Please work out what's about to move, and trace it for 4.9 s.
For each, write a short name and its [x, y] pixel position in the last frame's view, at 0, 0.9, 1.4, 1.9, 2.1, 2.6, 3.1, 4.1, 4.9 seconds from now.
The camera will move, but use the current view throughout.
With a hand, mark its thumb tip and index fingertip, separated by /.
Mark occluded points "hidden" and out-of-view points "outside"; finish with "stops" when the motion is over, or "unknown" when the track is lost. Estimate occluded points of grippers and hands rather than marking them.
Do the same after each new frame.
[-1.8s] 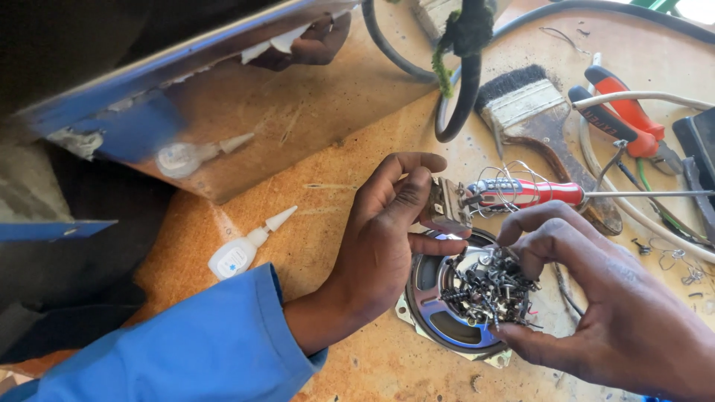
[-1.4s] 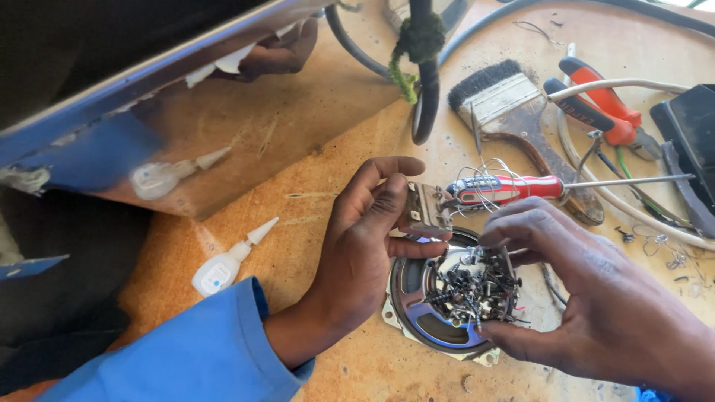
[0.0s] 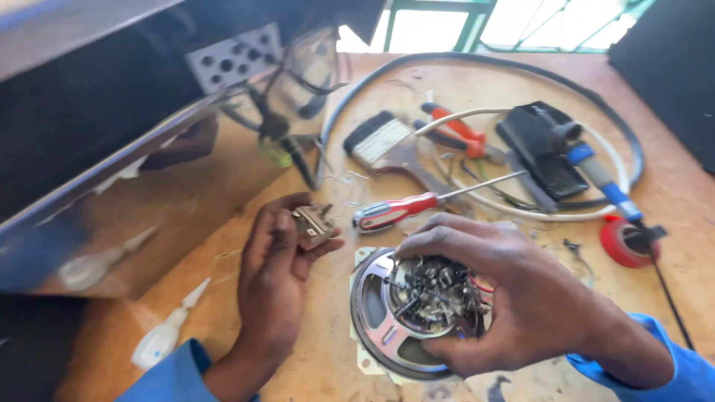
round speaker covered with screws: [416, 310] outside outside stops
small metal thermostat switch: [313, 226] [399, 251] [342, 235] [315, 254] [319, 266] [300, 288] [349, 268] [413, 284] [327, 295]
tangled thin solder wire: [344, 190] [344, 190] [344, 190] hidden hidden hidden [373, 230] [390, 218] [284, 206]
thin pale stick: [333, 177] [333, 177] [333, 177] [326, 207] [323, 215] [319, 232] [327, 249] [231, 211] [231, 211]
left hand: [283, 218]/[307, 201] [410, 280]/[405, 232] [340, 263]/[342, 220] [296, 278]/[317, 244] [307, 289]/[322, 255] [284, 314]/[306, 280] [337, 290]/[361, 272] [421, 314]/[432, 284] [330, 329]/[325, 293]
right hand: [424, 347]/[398, 261] outside unknown

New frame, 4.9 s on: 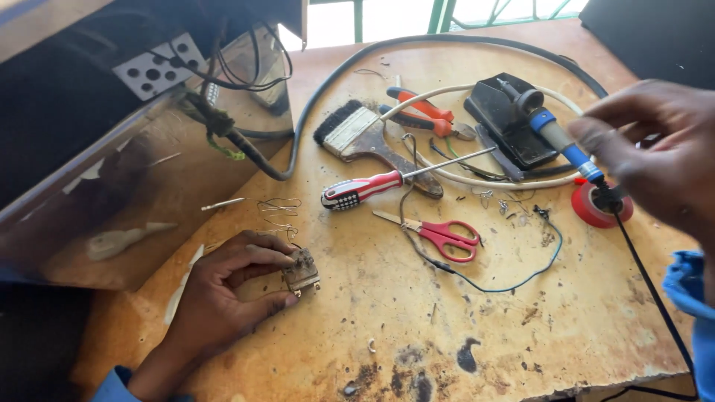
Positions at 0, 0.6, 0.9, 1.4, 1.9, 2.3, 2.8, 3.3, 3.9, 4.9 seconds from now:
small metal thermostat switch: [301, 272] [288, 232] [292, 232] [293, 229] [290, 232] [280, 236] stops
white glue bottle: [179, 296] [179, 296] [179, 296] [179, 296] [179, 296] [179, 296] hidden hidden hidden [146, 309]
red-handled scissors: [438, 234] [425, 225] [458, 207] [418, 238] [357, 234] [361, 240] [381, 251] stops
left hand: [298, 300]/[290, 267] [278, 259]/[272, 224] [278, 261]/[268, 226] [277, 261]/[264, 232] [272, 263]/[258, 235] [244, 237]/[236, 226] [168, 152]/[177, 141] [216, 183]/[223, 168] [175, 219]/[195, 217] [184, 298]/[184, 278]
right hand: [567, 123]/[578, 127] [430, 235]/[437, 225] [453, 216]/[466, 211] [415, 259]/[425, 244] [345, 248]/[366, 234] [323, 243]/[341, 236] [298, 217]/[314, 212] [296, 246]/[288, 218] [292, 244]/[298, 216] [193, 283]/[177, 283]

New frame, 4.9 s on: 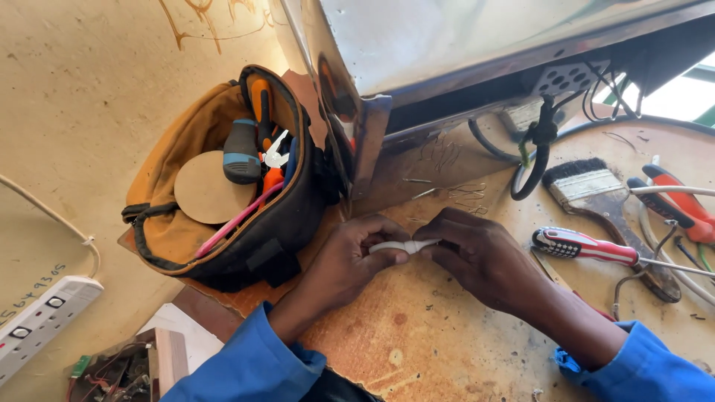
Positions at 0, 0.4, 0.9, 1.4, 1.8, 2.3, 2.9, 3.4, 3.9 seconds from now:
white glue bottle: [400, 247] [411, 253] [430, 251] [354, 245] [342, 209] [354, 222] [381, 222] stops
red and white screwdriver: [603, 250] [603, 250] [603, 250] [603, 250] [603, 250] [603, 250] [603, 250] [603, 250] [667, 279]
left hand: [411, 253]/[412, 237] [428, 260]/[424, 247] [419, 255]/[421, 265] [360, 246]/[360, 233] [348, 228]/[332, 231] [355, 235]/[344, 243] [563, 320]/[532, 316] [609, 297]/[577, 290] [672, 296]/[668, 285]
right hand: [426, 246]/[412, 239] [440, 257]/[431, 248] [438, 257]/[429, 247] [416, 270]/[413, 252] [420, 308]/[419, 289] [638, 195]/[618, 203] outside [709, 251]/[691, 251] outside

